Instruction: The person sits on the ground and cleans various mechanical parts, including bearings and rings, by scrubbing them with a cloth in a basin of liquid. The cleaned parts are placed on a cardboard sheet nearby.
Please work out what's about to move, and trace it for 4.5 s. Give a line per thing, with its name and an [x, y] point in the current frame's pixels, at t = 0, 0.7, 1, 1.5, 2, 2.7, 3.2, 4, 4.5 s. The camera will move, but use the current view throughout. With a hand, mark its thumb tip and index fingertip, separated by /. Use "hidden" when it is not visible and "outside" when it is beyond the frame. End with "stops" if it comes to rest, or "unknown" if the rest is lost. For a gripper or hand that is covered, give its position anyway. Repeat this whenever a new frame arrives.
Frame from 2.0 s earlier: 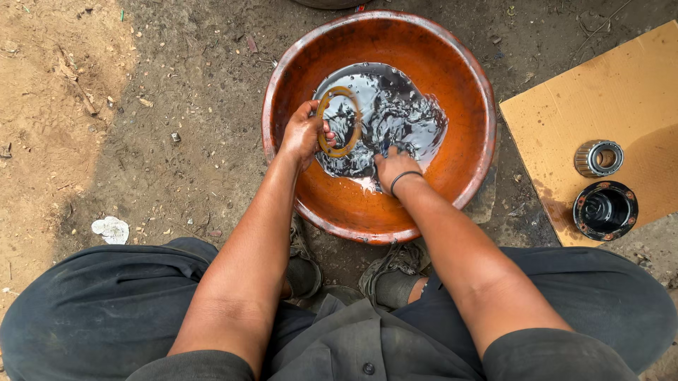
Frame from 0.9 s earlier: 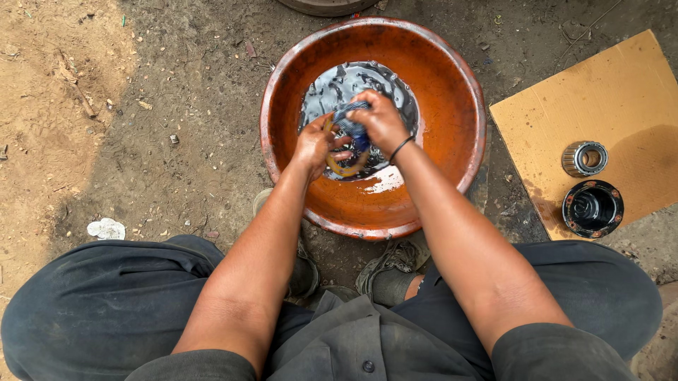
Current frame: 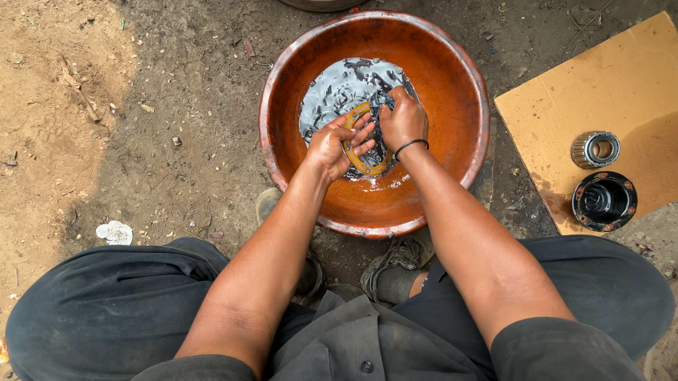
thin brown gasket ring: [366, 139] [361, 143] [359, 144] [363, 122] [346, 127] [323, 123] [330, 121] [346, 116] [349, 130]
blue cleaning cloth: [382, 105] [364, 104] [351, 108] [386, 131] [388, 143] [394, 128] [327, 122] [350, 125] [392, 109]
left hand: [352, 138]/[357, 116] [356, 126]/[364, 103] [349, 125]/[344, 106] [355, 139]/[373, 120] [320, 119]/[328, 118] [314, 112]/[323, 122] [315, 112]/[327, 114] [327, 117]/[332, 127] [333, 127]/[331, 125]
right hand: [380, 103]/[388, 92] [361, 111]/[366, 100] [356, 115]/[360, 104] [389, 110]/[389, 113] [385, 117]/[385, 118] [385, 161]/[382, 139] [336, 115]/[336, 113] [366, 117]/[361, 111] [405, 103]/[405, 95]

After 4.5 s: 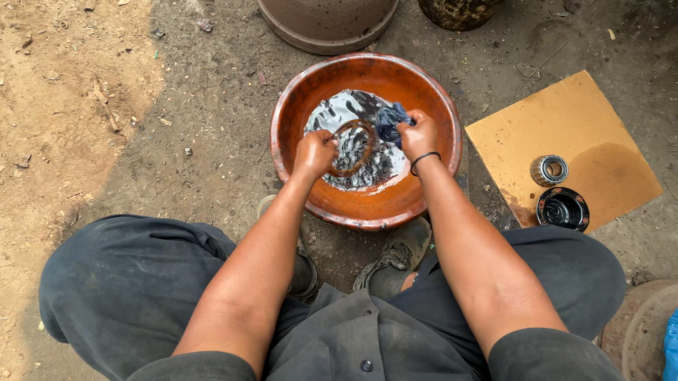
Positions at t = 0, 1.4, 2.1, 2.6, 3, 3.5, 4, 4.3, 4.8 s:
thin brown gasket ring: [351, 147] [396, 100] [401, 116] [376, 149] [364, 151] [362, 120] [341, 96] [346, 121] [375, 145]
blue cleaning cloth: [392, 122] [391, 173] stops
left hand: [336, 143]/[334, 142] [372, 125]/[362, 115] [355, 126]/[356, 124] [353, 156]/[347, 120] [356, 144]/[350, 144] [335, 121]/[340, 128] [335, 111]/[330, 119] [342, 115]/[338, 119] [379, 132]/[376, 140]
right hand: [401, 126]/[401, 118] [406, 92]/[408, 99] [408, 107]/[412, 114] [384, 144]/[385, 142] [372, 146]/[375, 147] [386, 119]/[373, 128] [381, 113]/[376, 118] [430, 71]/[398, 73] [381, 137]/[380, 135]

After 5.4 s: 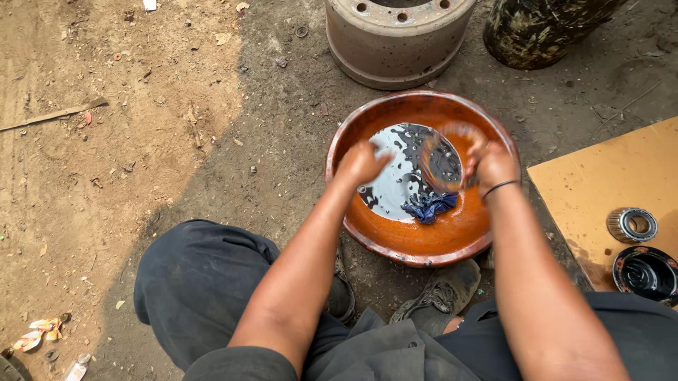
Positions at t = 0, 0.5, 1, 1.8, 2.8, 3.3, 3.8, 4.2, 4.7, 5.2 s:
thin brown gasket ring: [452, 157] [438, 135] [677, 109] [657, 225] stops
blue cleaning cloth: [430, 205] [430, 205] [430, 205] [430, 205] [430, 205] [393, 211] [434, 154] [414, 147] stops
left hand: [383, 164]/[379, 154] [396, 166]/[385, 157] [383, 186]/[373, 179] [377, 203]/[367, 198] [366, 202]/[359, 194] [365, 196]/[358, 181] [365, 190]/[369, 175] [367, 201]/[364, 191] [378, 208]/[376, 207] [377, 213]/[376, 209]
right hand: [480, 139]/[472, 146] [452, 132]/[457, 134] outside outside [396, 181]/[403, 170] [410, 213]/[407, 209] [416, 174]/[414, 162] [377, 190]/[374, 179] [386, 193]/[384, 190] [401, 191]/[403, 181]

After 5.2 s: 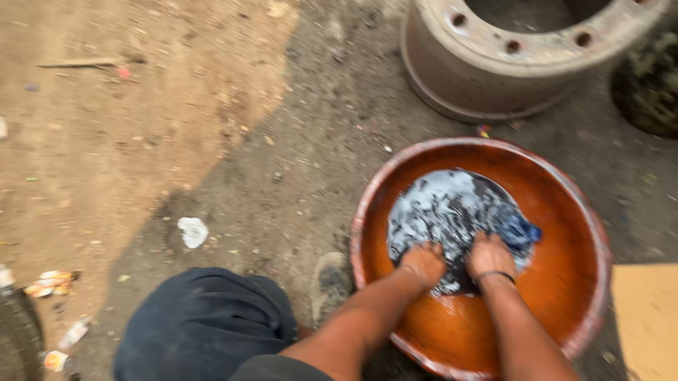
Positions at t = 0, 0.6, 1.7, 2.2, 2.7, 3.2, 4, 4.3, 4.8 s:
handful of small metal bolts: hidden hidden [425, 270] [428, 286] [431, 284] hidden hidden hidden hidden
left hand: [439, 271]/[438, 262] [431, 257]/[427, 256] [429, 247]/[424, 255] [444, 256]/[436, 271] [449, 258]/[434, 274] [447, 260]/[428, 272] [469, 272]/[448, 265] [471, 264]/[449, 256] [474, 260]/[455, 249]
right hand: [476, 253]/[481, 240] [463, 241]/[465, 227] [436, 269]/[429, 258] [428, 278]/[434, 272] [439, 280]/[438, 276] [430, 286]/[435, 281] [440, 302]/[443, 301] [437, 309]/[442, 305] [460, 315]/[468, 313]

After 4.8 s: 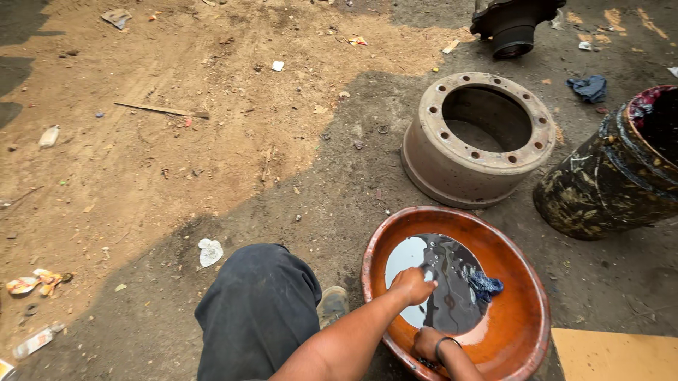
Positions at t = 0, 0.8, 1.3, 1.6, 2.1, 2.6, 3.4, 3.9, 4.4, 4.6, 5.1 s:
handful of small metal bolts: hidden [428, 359] [388, 349] [395, 339] [394, 344] [396, 347] [412, 292] [401, 288] [393, 289] [394, 289] [389, 282]
left hand: [436, 283]/[421, 279] [197, 66]/[166, 57] unknown
right hand: [416, 354]/[422, 355] [417, 351]/[415, 348] [385, 342]/[388, 344] [387, 336]/[387, 337] [386, 337]/[384, 339] [389, 341]/[389, 343] [414, 279]/[411, 280] [438, 278]/[433, 276] [426, 297]/[419, 300] [410, 273]/[406, 276] [400, 277]/[415, 261]

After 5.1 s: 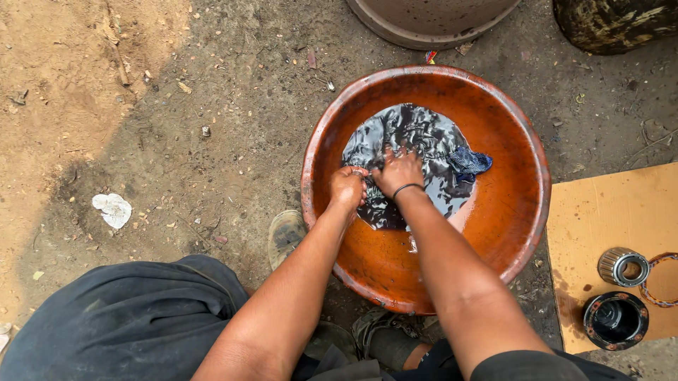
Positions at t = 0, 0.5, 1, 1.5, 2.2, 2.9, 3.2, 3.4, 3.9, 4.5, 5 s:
blue cleaning cloth: [468, 163] [468, 163] [446, 196] [407, 225] [444, 222] stops
handful of small metal bolts: [360, 180] hidden hidden hidden hidden hidden hidden hidden [390, 205] hidden hidden
left hand: [359, 174]/[366, 173] [359, 181]/[365, 180] [366, 183]/[372, 183] [399, 197]/[389, 203] [364, 216]/[365, 212] [364, 207]/[363, 206] [361, 205]/[360, 202] [370, 197]/[369, 196] [389, 184]/[394, 195] [371, 173]/[369, 184] [359, 165]/[359, 176]
right hand: [372, 171]/[390, 142] [387, 191]/[385, 183] [412, 189]/[412, 177] [414, 188]/[413, 190] [432, 180]/[450, 159] [396, 205]/[396, 202] [408, 196]/[410, 196] [405, 201]/[407, 200] [399, 207]/[396, 200] [396, 190]/[409, 161] [391, 164]/[407, 130]

